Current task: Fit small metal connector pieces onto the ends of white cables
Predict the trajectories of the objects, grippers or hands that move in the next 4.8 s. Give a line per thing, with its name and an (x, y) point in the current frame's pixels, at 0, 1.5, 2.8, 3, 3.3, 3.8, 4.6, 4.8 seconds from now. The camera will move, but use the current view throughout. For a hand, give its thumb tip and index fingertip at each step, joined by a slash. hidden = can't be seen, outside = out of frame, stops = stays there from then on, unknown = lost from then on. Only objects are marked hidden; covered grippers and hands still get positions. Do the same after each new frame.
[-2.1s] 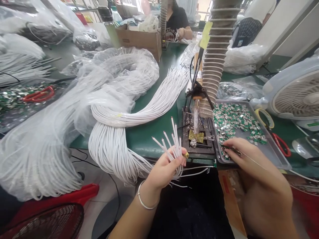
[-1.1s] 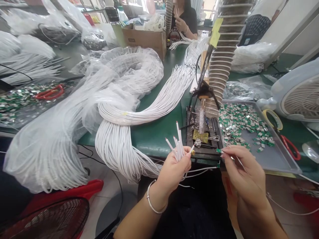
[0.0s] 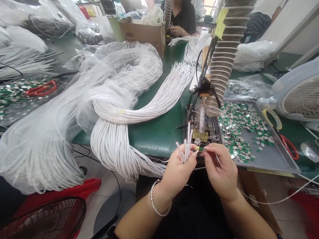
bunch of white cables: (186, 150) (186, 146) stops
thin solder wire: (220, 163) (228, 177) (228, 174) (228, 174) (227, 174) (227, 174) stops
small green and metal connector: (201, 149) (201, 145) (204, 141) (204, 141) (203, 141) (203, 142) (204, 141) (202, 143)
left hand: (198, 153)/(198, 151) (199, 148)/(198, 146) stops

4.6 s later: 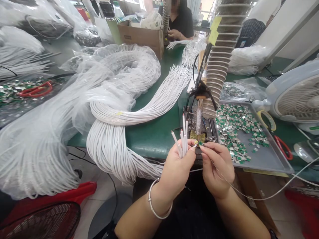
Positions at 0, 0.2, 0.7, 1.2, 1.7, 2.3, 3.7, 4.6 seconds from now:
bunch of white cables: (183, 144) (183, 146) (181, 151) (182, 146) (183, 142) (182, 142) (175, 159) (176, 159)
thin solder wire: (223, 177) (224, 178) (220, 174) (225, 174) (223, 170) (222, 169) (219, 210) (211, 191)
small green and metal connector: (200, 143) (199, 145) (198, 153) (198, 144) (197, 140) (196, 139) hidden hidden
left hand: (196, 146)/(196, 144) (197, 148)/(196, 146) (195, 152)/(196, 157) (195, 150)/(194, 153) (195, 146)/(195, 150) (195, 146)/(195, 149) (189, 155)/(191, 161) (184, 154)/(191, 157)
right hand: (205, 154)/(199, 148) (208, 157)/(201, 150) (204, 154)/(201, 154) (209, 156)/(208, 147) (205, 153)/(201, 149) (204, 152)/(201, 148) (204, 181)/(193, 178) (192, 169)/(186, 170)

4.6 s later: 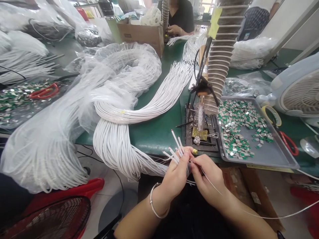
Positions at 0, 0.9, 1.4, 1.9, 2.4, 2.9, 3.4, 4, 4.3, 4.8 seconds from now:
bunch of white cables: (178, 155) (181, 153) (181, 152) (182, 151) (182, 151) (182, 152) (182, 152) (183, 151) (185, 151) (186, 149)
thin solder wire: (213, 185) (255, 167) (251, 164) (251, 166) (251, 167) (250, 166) (253, 168) (235, 168) (227, 171) (225, 170)
small green and metal connector: hidden hidden hidden hidden hidden hidden hidden (211, 146) (202, 149) (200, 148)
left hand: (187, 150)/(193, 153) (194, 150)/(197, 157) (195, 148)/(197, 154) (196, 148)/(196, 153) (196, 149)/(197, 154) (196, 150)/(196, 154) (196, 150)/(197, 154) (198, 149)/(197, 154) (200, 150)/(197, 156) (197, 150)/(195, 156)
right hand: (194, 165)/(188, 165) (230, 146)/(226, 141) (227, 144)/(221, 140) (227, 145)/(221, 140) (227, 143)/(224, 138) (226, 142)/(221, 141) (232, 141)/(227, 143) (218, 150)/(214, 150) (208, 153)/(205, 151) (207, 152)/(203, 151)

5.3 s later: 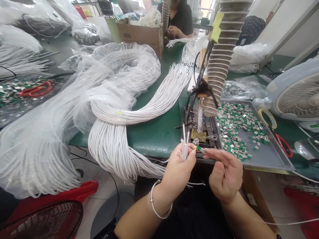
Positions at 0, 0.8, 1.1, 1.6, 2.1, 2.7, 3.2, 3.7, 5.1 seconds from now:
bunch of white cables: (184, 150) (187, 145) (188, 144) (188, 144) (187, 147) (186, 147) (188, 143) (189, 142) (184, 158)
thin solder wire: (226, 176) (226, 174) (227, 173) (226, 173) (236, 186) (217, 166) (226, 167) (226, 167) (240, 186)
small green and metal connector: (198, 148) (201, 141) (202, 141) (202, 141) (202, 146) (200, 145) (199, 140) (198, 137) hidden
left hand: (194, 150)/(194, 154) (197, 144)/(197, 147) (198, 143)/(198, 146) (197, 144)/(198, 146) (198, 147)/(197, 152) (199, 149)/(199, 153) (196, 146)/(197, 149) (196, 143)/(196, 147) (196, 158)/(203, 165)
right hand: (215, 162)/(216, 149) (207, 153)/(201, 148) (208, 153)/(202, 147) (207, 153)/(201, 147) (211, 153)/(205, 145) (207, 152)/(201, 146) (209, 153)/(203, 148) (206, 151)/(202, 146) (219, 167)/(214, 161)

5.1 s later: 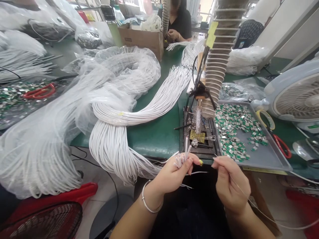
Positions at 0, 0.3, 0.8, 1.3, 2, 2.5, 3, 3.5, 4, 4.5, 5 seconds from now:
bunch of white cables: (182, 159) (195, 173) (191, 168) (182, 155) (183, 152) (183, 153) (184, 152) (183, 149) (184, 147) stops
thin solder wire: (237, 186) (246, 203) (233, 197) (251, 166) (249, 165) (225, 166) (224, 166) (225, 179) (225, 172) stops
small green and metal connector: hidden hidden hidden hidden (222, 140) (200, 148) (198, 146) (197, 144) (198, 143) (200, 141) (200, 141)
left hand: (195, 158)/(201, 165) (204, 173)/(207, 188) (204, 166)/(202, 172) (195, 151)/(193, 158) (195, 149)/(193, 153) (195, 149)/(195, 152) (196, 149)/(194, 157) (195, 146)/(195, 148) (197, 144)/(196, 145) stops
right hand: (217, 168)/(212, 161) (209, 167)/(210, 153) (209, 168)/(201, 162) (227, 143)/(222, 141) (225, 143)/(222, 140) (203, 149)/(202, 149) (201, 149)/(199, 150) (211, 157)/(212, 143) (207, 154)/(200, 148) (207, 153)/(200, 146) (207, 153)/(200, 145)

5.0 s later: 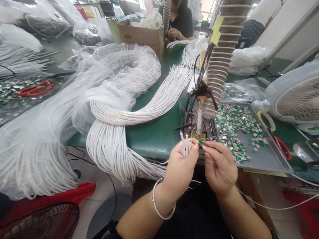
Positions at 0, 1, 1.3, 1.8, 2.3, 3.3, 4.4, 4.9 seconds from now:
bunch of white cables: (186, 147) (187, 151) (186, 150) (186, 146) (185, 144) (185, 159) (180, 152) (181, 152)
thin solder wire: (226, 176) (223, 173) (223, 173) (225, 168) (226, 168) (223, 174) (249, 169) (234, 172)
small green and metal connector: (201, 142) (202, 151) (199, 146) (198, 142) (197, 139) (200, 154) hidden hidden
left hand: (200, 144)/(198, 145) (200, 151)/(199, 158) (199, 151)/(196, 155) (197, 146)/(195, 149) (196, 143)/(195, 146) (198, 155)/(199, 163) (196, 152)/(187, 153) (195, 148)/(196, 154)
right hand: (208, 154)/(201, 147) (208, 154)/(202, 151) (209, 155)/(207, 146) (207, 154)/(202, 150) (206, 152)/(201, 148) (207, 159)/(200, 155) (229, 144)/(223, 141) (215, 151)/(212, 152)

